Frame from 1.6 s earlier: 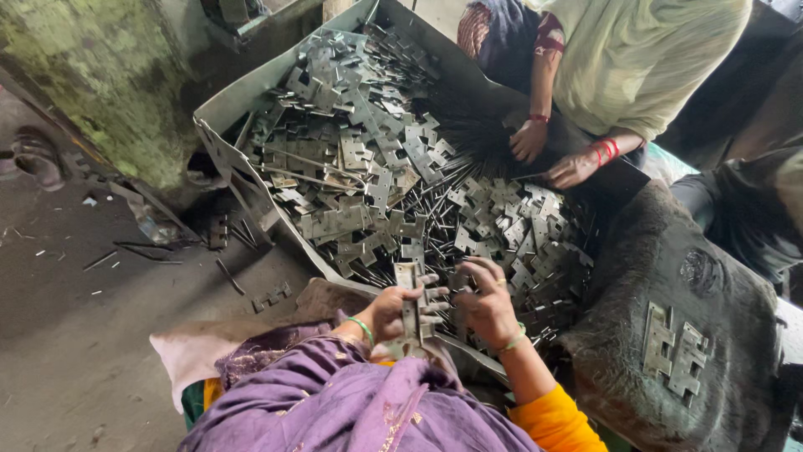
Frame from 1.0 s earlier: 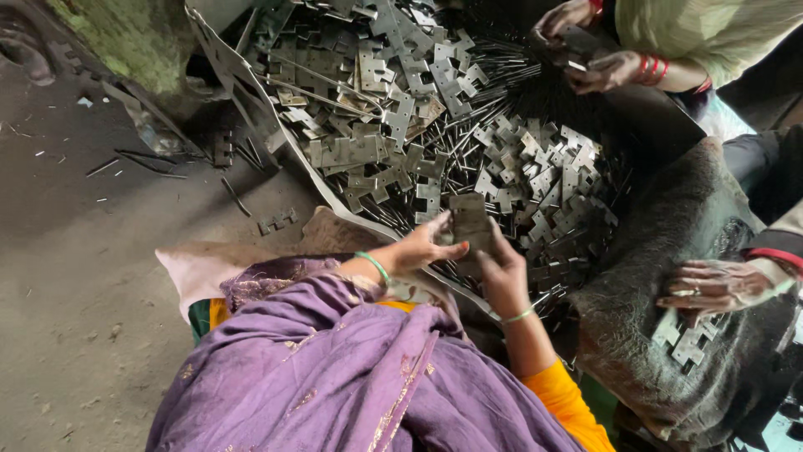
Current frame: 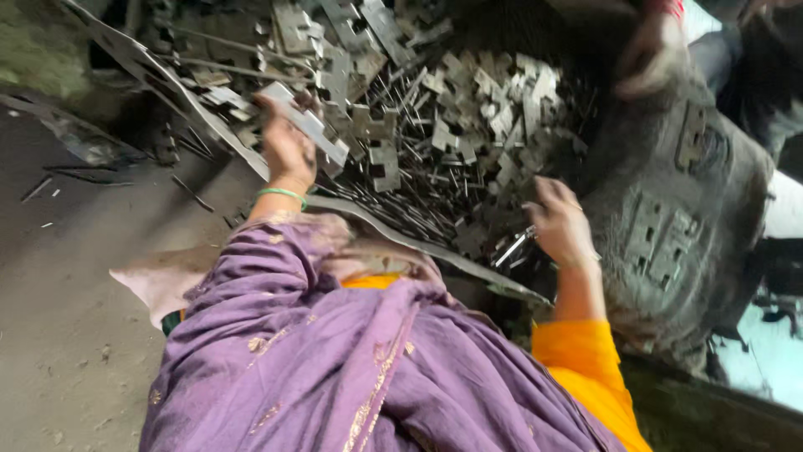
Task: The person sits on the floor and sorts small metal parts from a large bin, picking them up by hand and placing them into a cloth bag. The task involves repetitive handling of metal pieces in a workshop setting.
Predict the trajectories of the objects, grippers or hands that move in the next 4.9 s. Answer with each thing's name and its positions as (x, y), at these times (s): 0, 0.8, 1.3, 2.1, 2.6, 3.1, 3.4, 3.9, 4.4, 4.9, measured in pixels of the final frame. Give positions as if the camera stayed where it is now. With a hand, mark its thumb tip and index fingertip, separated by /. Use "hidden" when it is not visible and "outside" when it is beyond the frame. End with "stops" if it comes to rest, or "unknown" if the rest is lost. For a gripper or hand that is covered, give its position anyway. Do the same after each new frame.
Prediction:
notched metal hinge leaf: (302, 123) (335, 169) (349, 188) (352, 155) (389, 218) (407, 200) (540, 191) (643, 205) (623, 226) (623, 226)
notched metal hinge leaf: hidden hidden (461, 210) (488, 209) (441, 189) (425, 197) (555, 193) (650, 207) (634, 231) (634, 231)
notched metal hinge leaf: hidden hidden hidden hidden hidden hidden hidden hidden (378, 172) (326, 123)
left hand: (292, 97)/(302, 97) (356, 193)/(356, 194) (355, 183)/(357, 186) (369, 158)/(372, 146) (393, 183)/(412, 177) (422, 204)/(410, 166) (333, 164)/(307, 111) (322, 153)/(326, 136) (350, 155)/(366, 158) (341, 135)/(346, 126)
right hand: (535, 210)/(543, 185) (430, 150)/(452, 136) (477, 217)/(466, 200) (494, 191)/(502, 179) (445, 194)/(445, 158) (447, 206)/(442, 175) (557, 211)/(565, 189) (617, 221)/(620, 209) (466, 219)/(458, 205) (468, 231)/(453, 218)

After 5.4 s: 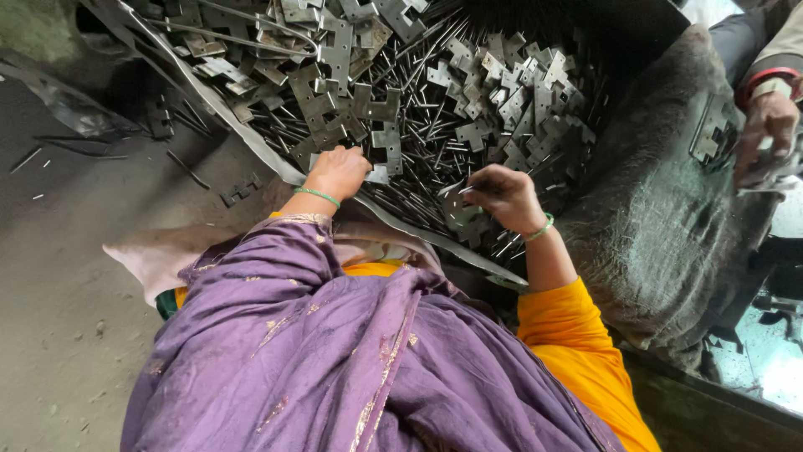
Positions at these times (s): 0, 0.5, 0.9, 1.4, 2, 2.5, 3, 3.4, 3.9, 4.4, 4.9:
notched metal hinge leaf: (354, 169) (362, 178) (355, 137) (399, 208) (619, 186) (655, 234) (655, 234) (655, 234) (655, 234) (655, 234) hidden
notched metal hinge leaf: (464, 208) (458, 225) (461, 229) (413, 197) (635, 192) (666, 238) (666, 238) (666, 238) (666, 238) (666, 238) hidden
notched metal hinge leaf: hidden hidden hidden hidden hidden hidden hidden hidden (298, 137) (285, 132) (318, 157)
notched metal hinge leaf: hidden hidden hidden hidden hidden hidden hidden (452, 206) (449, 207) (426, 185) (472, 199)
left hand: (357, 174)/(363, 175) (361, 174)/(366, 174) (376, 150)/(377, 130) (386, 162)/(418, 165) (347, 144)/(340, 99) (348, 154)/(342, 128) (330, 125)/(292, 89) (329, 129)/(280, 84) (298, 122)/(286, 96) (260, 94)/(275, 75) (311, 125)/(333, 114)
right hand: (467, 199)/(471, 187) (472, 235)/(466, 210) (474, 234)/(472, 214) (435, 218)/(433, 190) (617, 206)/(643, 186) (579, 211)/(585, 197) (486, 212)/(491, 201) (475, 214)/(477, 198) (471, 227)/(467, 212) (446, 208)/(441, 193) (474, 216)/(479, 179)

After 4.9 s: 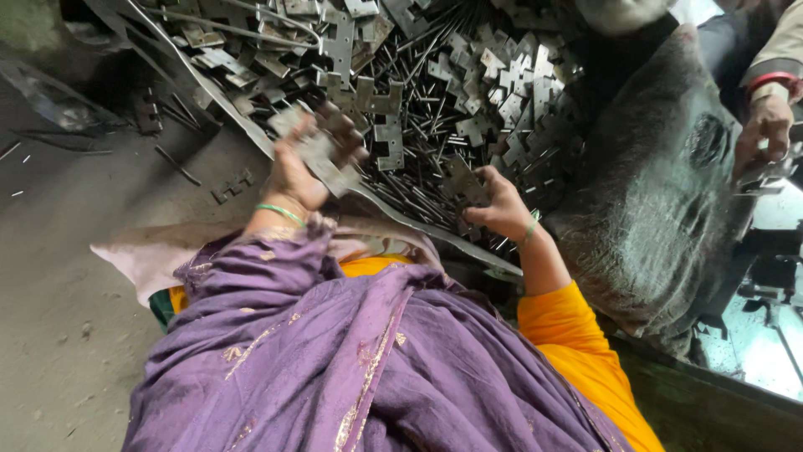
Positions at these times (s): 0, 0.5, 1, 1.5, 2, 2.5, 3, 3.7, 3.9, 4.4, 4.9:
notched metal hinge leaf: (315, 151) (412, 177) (663, 221) (635, 231) (635, 231) (635, 231) (635, 231) hidden hidden hidden hidden
notched metal hinge leaf: (464, 195) (425, 179) (670, 224) (646, 235) (646, 235) (646, 235) (646, 235) hidden hidden hidden hidden
notched metal hinge leaf: hidden hidden hidden (314, 120) (399, 182) (398, 194) (328, 153) (524, 181) (658, 200) (621, 229) (621, 229)
notched metal hinge leaf: hidden hidden hidden hidden (479, 225) (471, 217) (471, 175) (541, 182) (664, 201) (631, 234) (631, 234)
notched metal hinge leaf: hidden hidden (389, 149) (389, 149) (389, 149) (389, 149) (389, 149) (389, 149) (389, 149) (399, 152) (345, 109)
left hand: (308, 120)/(330, 109) (420, 182)/(431, 186) (345, 153)/(331, 115) (331, 141)/(327, 124) (382, 188)/(396, 180) (390, 194)/(389, 194) (342, 142)/(346, 133) (404, 197)/(395, 168) (391, 193)/(385, 167) (399, 152)/(404, 146) (353, 107)/(355, 89)
right hand: (466, 212)/(471, 177) (431, 220)/(430, 182) (643, 236)/(681, 207) (476, 245)/(454, 224) (474, 232)/(474, 215) (477, 227)/(484, 208) (478, 207)/(479, 174) (543, 203)/(550, 181) (644, 226)/(677, 201) (480, 210)/(481, 201) (482, 198)/(481, 195)

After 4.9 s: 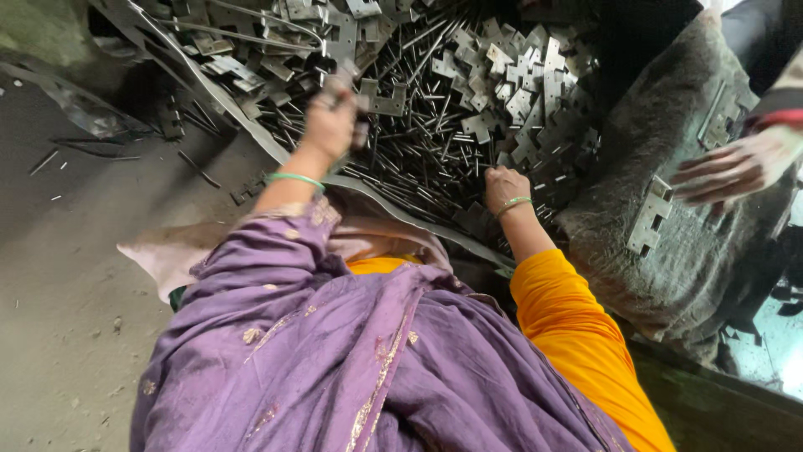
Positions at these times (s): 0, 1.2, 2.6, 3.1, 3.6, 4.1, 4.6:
notched metal hinge leaf: (345, 98) (349, 154) (705, 199) (653, 224) stops
notched metal hinge leaf: hidden (470, 193) (711, 201) (665, 228) stops
notched metal hinge leaf: hidden (376, 96) (376, 96) (395, 133) (283, 51) (362, 111) (338, 123)
left hand: (353, 96)/(355, 77) (360, 147)/(353, 138) (397, 132)/(387, 87) (398, 134)/(398, 132) (333, 100)/(317, 23) (371, 107)/(371, 101) (342, 123)/(341, 122)
right hand: (494, 184)/(493, 181) (485, 190)/(490, 167) (678, 227)/(716, 200) (499, 152)/(520, 141) (493, 160)/(512, 140) (517, 169)/(525, 157) (498, 202)/(505, 172)

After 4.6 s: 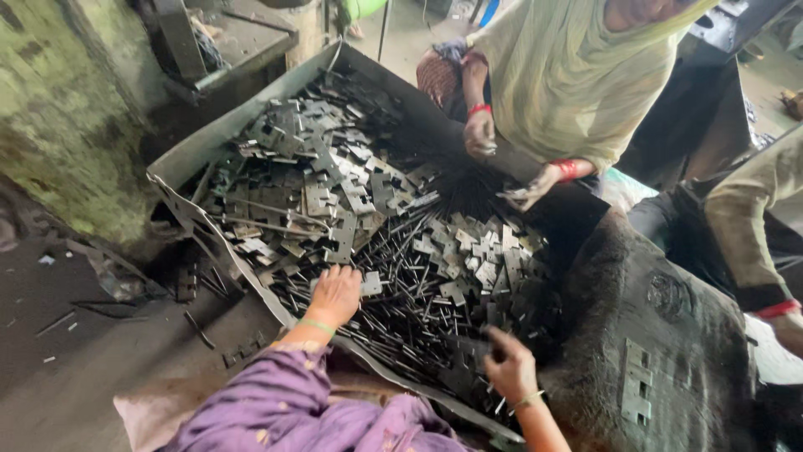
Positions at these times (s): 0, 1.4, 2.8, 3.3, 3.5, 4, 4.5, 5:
bent U-shaped metal rod: (276, 217) (276, 217) (276, 217) (264, 201) (270, 197) (317, 114) (317, 101) (327, 180)
notched metal hinge leaf: (351, 285) (484, 325) hidden hidden hidden hidden hidden hidden
notched metal hinge leaf: (469, 360) (492, 330) hidden hidden hidden hidden hidden hidden
left hand: (354, 285)/(353, 285) (412, 343)/(408, 315) (323, 276)/(325, 266) (331, 275)/(330, 265) (331, 276)/(331, 265) (331, 278)/(333, 264) (331, 274)/(333, 252) (344, 269)/(324, 236)
right hand: (487, 355)/(490, 328) (497, 354)/(500, 328) (346, 254)/(345, 230) (327, 225)/(318, 197) (337, 226)/(329, 207) (350, 166)/(360, 149) (347, 153)/(361, 118) (390, 240)/(387, 197)

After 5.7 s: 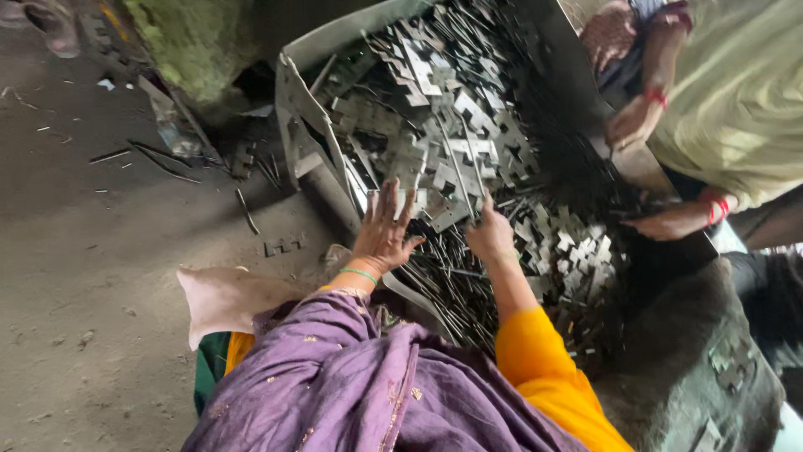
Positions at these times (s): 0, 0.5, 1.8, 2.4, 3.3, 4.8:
bent U-shaped metal rod: (462, 163) (462, 232) (510, 246) (520, 314) hidden hidden
left hand: (425, 241)/(411, 186) (427, 253)/(427, 195) (421, 244)/(416, 197) (414, 245)/(415, 200) (414, 250)/(410, 213) (408, 248)/(406, 216)
right hand: (469, 222)/(490, 187) (477, 301)/(492, 255) (504, 289)/(527, 260) (520, 367)/(540, 335) (620, 362)/(624, 352) (544, 316)/(552, 321)

